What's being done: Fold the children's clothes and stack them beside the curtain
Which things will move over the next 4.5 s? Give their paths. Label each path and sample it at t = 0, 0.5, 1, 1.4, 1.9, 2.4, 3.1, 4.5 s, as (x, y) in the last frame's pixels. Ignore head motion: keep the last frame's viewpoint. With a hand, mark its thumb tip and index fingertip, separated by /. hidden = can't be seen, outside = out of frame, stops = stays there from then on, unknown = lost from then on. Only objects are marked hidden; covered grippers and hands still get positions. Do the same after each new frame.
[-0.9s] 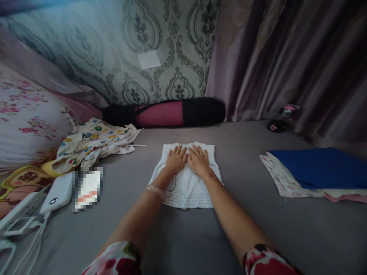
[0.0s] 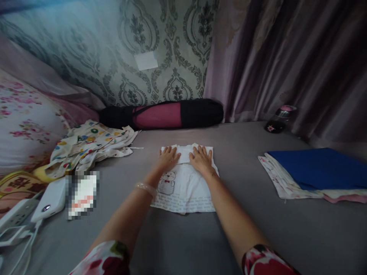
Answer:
white children's shirt: (185, 179) (185, 178) (186, 177) (186, 176) (184, 176) (185, 177) (184, 179) (188, 155)
left hand: (180, 153)/(177, 148) (184, 153)/(180, 147) (180, 157)/(179, 150) (180, 158)/(178, 151) (180, 197)/(180, 180) (162, 199)/(164, 185) (149, 202)/(154, 188) (163, 150)/(165, 149)
right hand: (191, 153)/(195, 147) (191, 152)/(195, 146) (184, 156)/(184, 149) (183, 156)/(185, 148) (184, 199)/(185, 181) (206, 214)/(197, 199) (220, 203)/(214, 197) (209, 148)/(209, 147)

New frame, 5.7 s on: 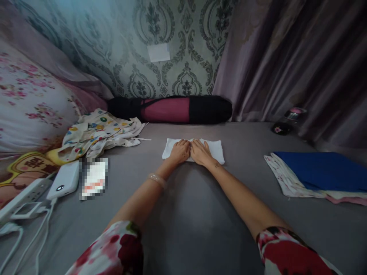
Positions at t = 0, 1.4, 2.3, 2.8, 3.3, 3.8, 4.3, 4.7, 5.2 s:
left hand: (190, 148)/(191, 144) (177, 150)/(174, 143) (183, 155)/(183, 146) (184, 156)/(186, 147) (181, 152)/(183, 145) (179, 152)/(179, 145) (172, 149)/(174, 143) (167, 146)/(170, 140) (161, 144)/(165, 138)
right hand: (192, 149)/(190, 143) (210, 151)/(214, 144) (201, 149)/(204, 143) (189, 150)/(190, 144) (186, 148)/(187, 142) (182, 149)/(184, 143) (176, 148)/(178, 141) (176, 148)/(178, 142) (166, 148)/(169, 140)

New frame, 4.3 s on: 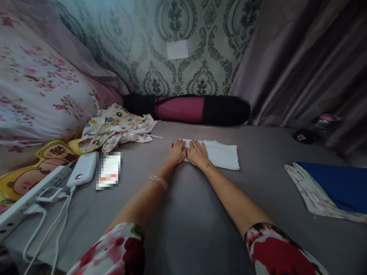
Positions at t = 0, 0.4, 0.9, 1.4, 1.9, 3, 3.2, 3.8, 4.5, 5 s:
left hand: (184, 148)/(186, 142) (179, 145)/(182, 139) (173, 142)/(177, 137) (171, 140)/(175, 136) (177, 141)/(181, 137) unknown
right hand: (188, 147)/(191, 141) (188, 148)/(191, 141) (178, 146)/(181, 139) (175, 147)/(177, 141) (183, 144)/(184, 139) (198, 149)/(199, 143) (199, 148)/(200, 142) (209, 150)/(210, 144) (219, 151)/(218, 145) (225, 150)/(221, 147)

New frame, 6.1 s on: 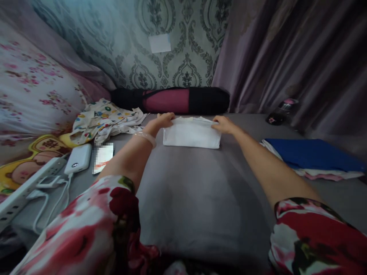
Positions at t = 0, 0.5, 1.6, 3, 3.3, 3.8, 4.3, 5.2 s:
white children's shirt: (192, 133) (193, 136) (191, 152) stops
left hand: (170, 124)/(174, 121) (167, 133)/(172, 131) (190, 150)/(190, 143) (176, 148)/(172, 141) (184, 149)/(181, 142) (186, 148)/(183, 142) (191, 150)/(187, 143) (168, 148)/(169, 142)
right hand: (213, 127)/(212, 124) (219, 138)/(214, 137) (194, 148)/(193, 141) (208, 147)/(209, 141) (202, 148)/(203, 141) (200, 147)/(201, 142) (197, 148)/(197, 142) (184, 146)/(187, 140)

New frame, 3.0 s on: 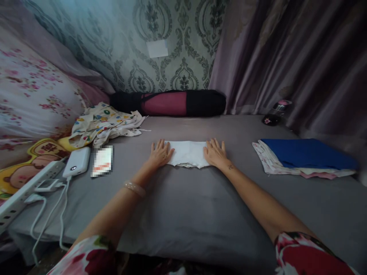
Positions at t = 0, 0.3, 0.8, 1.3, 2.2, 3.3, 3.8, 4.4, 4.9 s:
left hand: (174, 149)/(170, 143) (183, 150)/(179, 143) (184, 149)/(181, 144) (189, 151)/(185, 144) (166, 150)/(167, 144) (157, 150)/(160, 141) (158, 148)/(161, 141) (171, 153)/(174, 148) (176, 157)/(174, 147)
right hand: (205, 148)/(207, 142) (200, 149)/(201, 142) (198, 148)/(199, 143) (195, 149)/(196, 143) (182, 147)/(185, 141) (166, 150)/(169, 143) (161, 150)/(164, 143) (177, 149)/(176, 144) (187, 148)/(189, 141)

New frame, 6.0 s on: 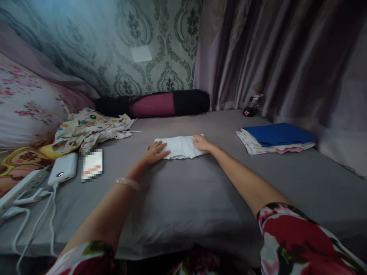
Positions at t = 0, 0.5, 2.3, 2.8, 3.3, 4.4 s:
white children's shirt: (181, 147) (180, 147) (277, 127) (278, 132) (279, 131) (274, 132)
left hand: (168, 152)/(166, 144) (158, 147)/(153, 150) (256, 119)/(254, 122) (259, 128)/(254, 131) (255, 131)/(252, 135) (268, 154)/(276, 145)
right hand: (194, 140)/(192, 137) (202, 141)/(206, 142) (307, 118)/(308, 115) (306, 121)/(309, 118) unknown

